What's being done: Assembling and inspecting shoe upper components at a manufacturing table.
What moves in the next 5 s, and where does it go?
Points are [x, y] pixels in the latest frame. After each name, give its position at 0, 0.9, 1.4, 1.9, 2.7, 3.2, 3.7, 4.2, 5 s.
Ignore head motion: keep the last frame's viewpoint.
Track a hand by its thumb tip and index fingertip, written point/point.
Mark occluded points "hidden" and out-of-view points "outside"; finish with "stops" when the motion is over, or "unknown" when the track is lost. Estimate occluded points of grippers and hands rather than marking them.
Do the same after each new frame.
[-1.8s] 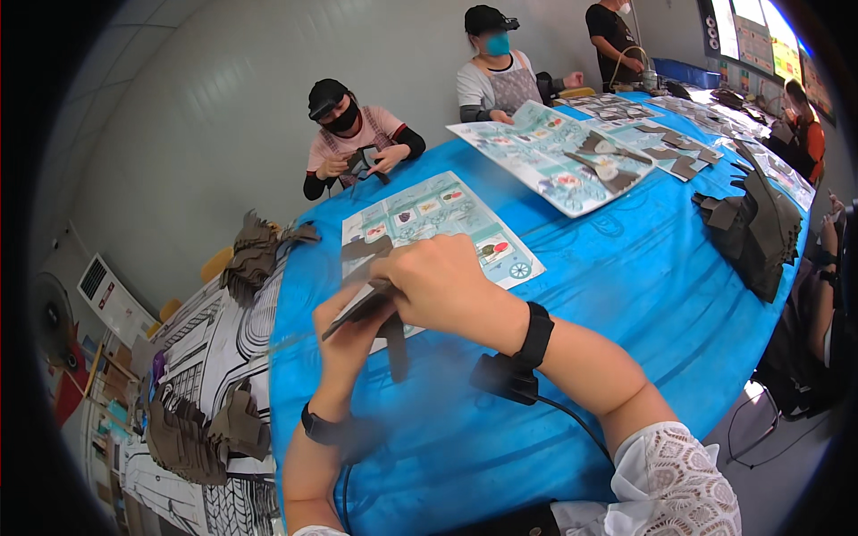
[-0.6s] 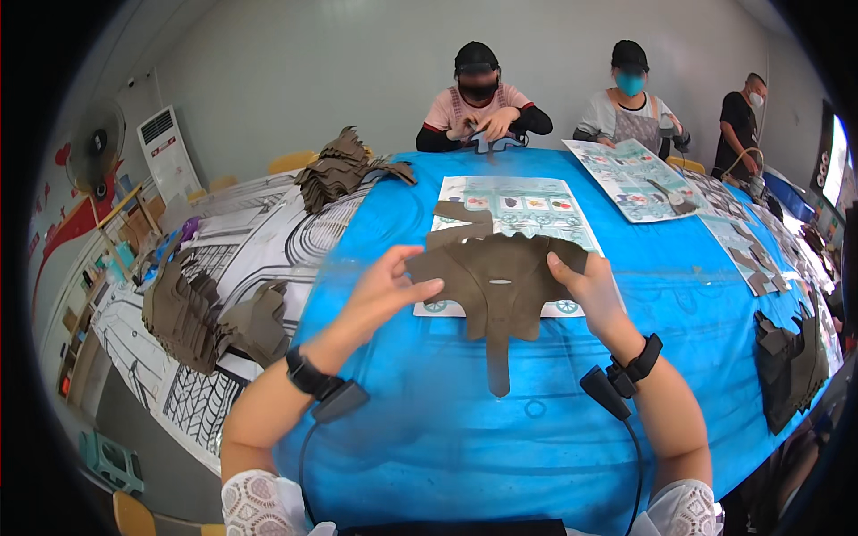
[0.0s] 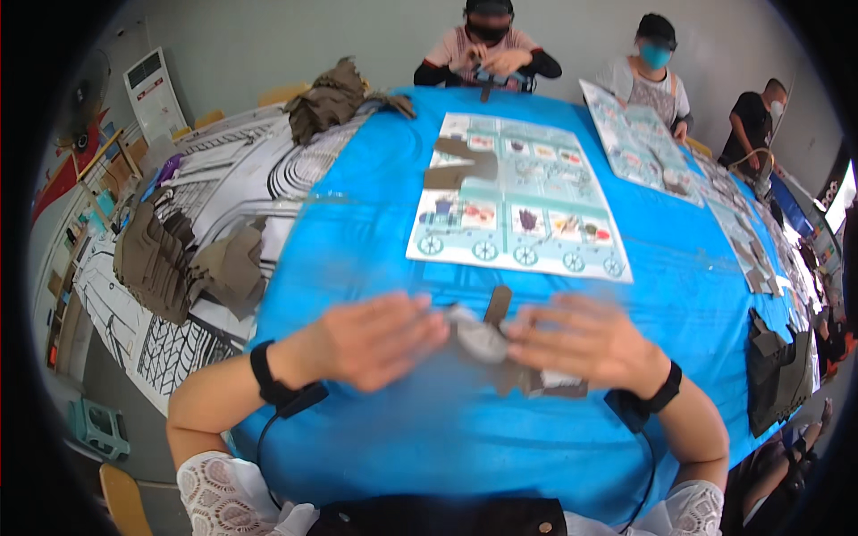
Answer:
assembled brown shoe upper with strap: [480, 342] [463, 397] [465, 396] [467, 399] [465, 406] [466, 406] [474, 404] [470, 409] [511, 186]
left hand: [415, 329]/[435, 317] [410, 413]/[416, 408] [408, 417]/[427, 404] [409, 421]/[428, 413] [400, 424]/[423, 426] [397, 439]/[435, 425] [433, 460]/[463, 389] [422, 424]/[432, 419] [457, 263]/[462, 256]
right hand: [552, 364]/[514, 348] [533, 443]/[504, 429] [528, 441]/[503, 428] [526, 449]/[503, 443] [535, 451]/[510, 449] [539, 445]/[512, 449] [532, 445]/[504, 428] [546, 450]/[505, 440] [556, 276]/[491, 246]

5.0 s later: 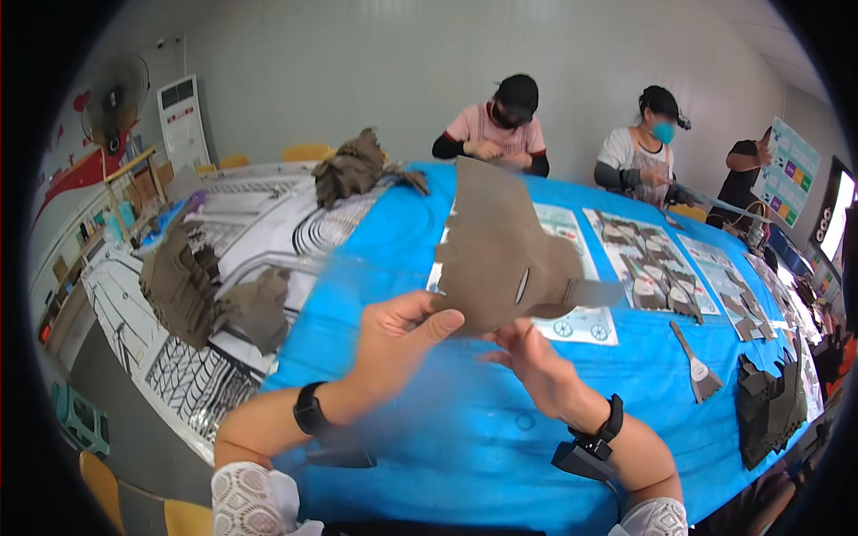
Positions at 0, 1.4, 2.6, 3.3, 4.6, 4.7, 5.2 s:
assembled brown shoe upper with strap: [501, 261] [484, 350] [327, 297] [174, 254] [195, 281] stops
brown two-winged shoe side panel: [473, 242] [473, 242] [473, 242] [473, 242] [489, 270] [491, 295] [464, 444]
left hand: [459, 317]/[463, 314] [470, 392]/[471, 355] [301, 296]/[303, 287] [218, 274]/[207, 289] [467, 260]/[470, 241] [461, 283]/[464, 262] [387, 447]/[402, 418]
right hand: [534, 328]/[486, 308] [520, 349]/[488, 338] [399, 316]/[391, 299] [697, 362]/[701, 346] [726, 374]/[731, 371] [728, 375]/[729, 372] [738, 371]/[723, 372]

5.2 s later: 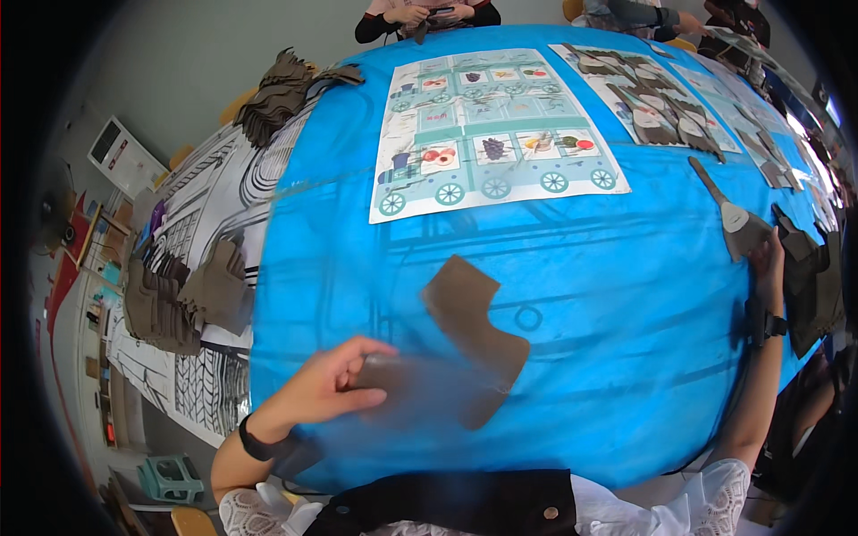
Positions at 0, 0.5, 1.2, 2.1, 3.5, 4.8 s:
brown two-winged shoe side panel: [466, 362] [328, 332] [254, 311] [271, 335] [380, 325] [445, 362]
brown fan-shaped heel piece with strap: [736, 220] [734, 201] [481, 408] stops
left hand: [377, 394]/[387, 352] [253, 358]/[249, 323] [198, 349]/[189, 311] [250, 370]/[229, 331] [273, 213]/[226, 163] [429, 376]/[451, 337]
right hand: [773, 228]/[755, 226] [769, 213]/[752, 207] [592, 449]/[559, 447] [496, 326]/[465, 282] [457, 257]/[435, 266] [522, 363]/[496, 327]

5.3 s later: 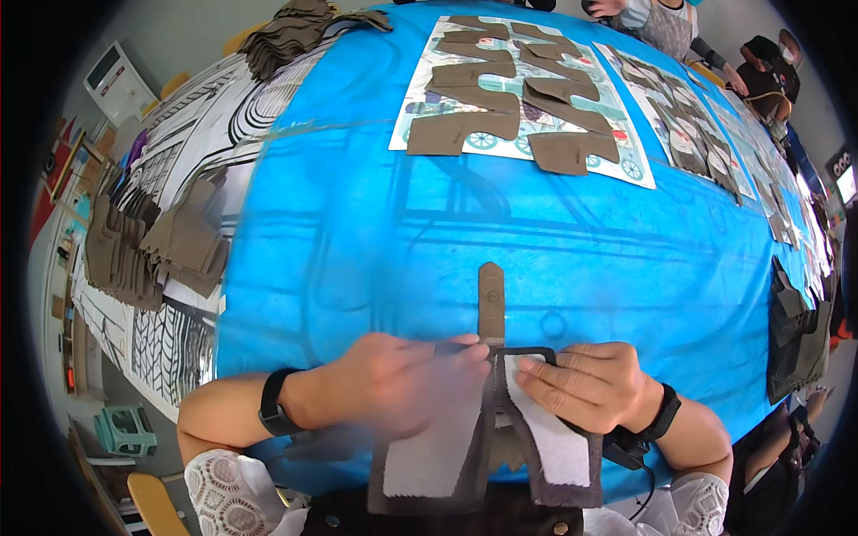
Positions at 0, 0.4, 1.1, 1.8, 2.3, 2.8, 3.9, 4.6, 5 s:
brown two-winged shoe side panel: [491, 402] [491, 395] [493, 393] [491, 388] [490, 388] [491, 389] [494, 394] [488, 393] [493, 380]
brown fan-shaped heel piece with strap: [503, 429] [503, 429] [503, 429] [503, 429] [503, 429] [503, 429] [503, 429] [505, 417] [485, 409]
left hand: [454, 375]/[475, 370] [453, 376]/[472, 366] [452, 378]/[474, 365] [451, 376]/[473, 361] [453, 374]/[471, 363] [448, 370]/[470, 363] [455, 372]/[461, 369] [449, 364]/[458, 364] [462, 384]/[470, 363]
right hand: [550, 383]/[531, 372] [550, 374]/[537, 366] [557, 382]/[542, 365] [556, 377]/[543, 361] [549, 368]/[538, 363] [553, 372]/[541, 360] [549, 372]/[527, 366] [536, 382]/[516, 374] [542, 378]/[519, 360]

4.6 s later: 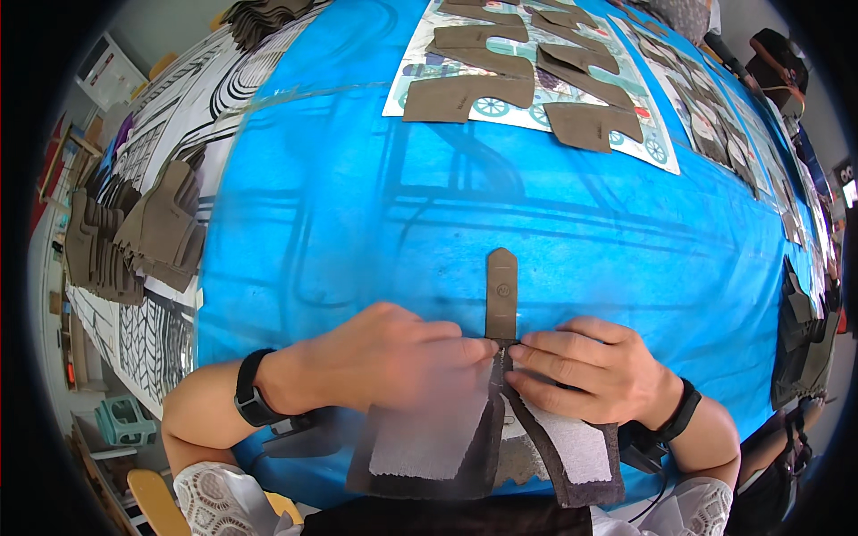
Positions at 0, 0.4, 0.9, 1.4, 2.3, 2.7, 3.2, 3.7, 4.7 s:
brown two-winged shoe side panel: [493, 398] [498, 384] [507, 385] [505, 375] [498, 319] [487, 241] [741, 6] [768, 37] hidden
brown fan-shaped heel piece with strap: [513, 431] [495, 420] [499, 420] [496, 418] [504, 420] [542, 354] [716, 111] [767, 131] hidden
left hand: [449, 363]/[459, 365] [464, 389]/[473, 364] [467, 399]/[489, 378] [461, 399]/[484, 370] [490, 369]/[497, 309] [462, 289]/[397, 175] [497, 115]/[644, 51] [728, 146]/[760, 53] unknown
right hand: [546, 386]/[525, 377] [553, 382]/[529, 362] [556, 395]/[526, 376] [559, 395]/[528, 376] [577, 381]/[535, 362] [627, 256]/[560, 210] [715, 9]/outside [734, 26]/[664, 16] unknown

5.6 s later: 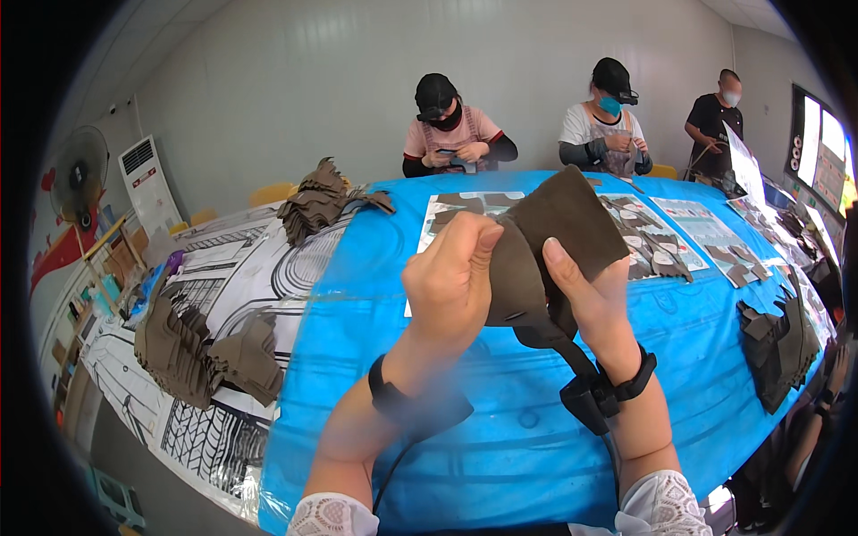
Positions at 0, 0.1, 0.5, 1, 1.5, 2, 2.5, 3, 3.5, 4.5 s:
brown fan-shaped heel piece with strap: [516, 297] [515, 299] [513, 300] [521, 305] [524, 305] [517, 309] [507, 312] [497, 331] stops
left hand: [497, 225]/[491, 233] [495, 225]/[490, 233] [495, 223]/[486, 237] [536, 246]/[491, 249] [541, 257]/[498, 250] [538, 250]/[507, 228] [523, 253]/[505, 243] [514, 314]/[507, 248] [514, 321]/[522, 252] [514, 318]/[518, 236]
right hand: [548, 240]/[532, 235] [547, 243]/[531, 233] [546, 247]/[532, 230] [552, 247]/[542, 224] [551, 256]/[553, 229] [555, 253]/[543, 228] [546, 255]/[533, 231] [550, 256]/[529, 226] [550, 265]/[525, 230] [535, 258]/[529, 267]

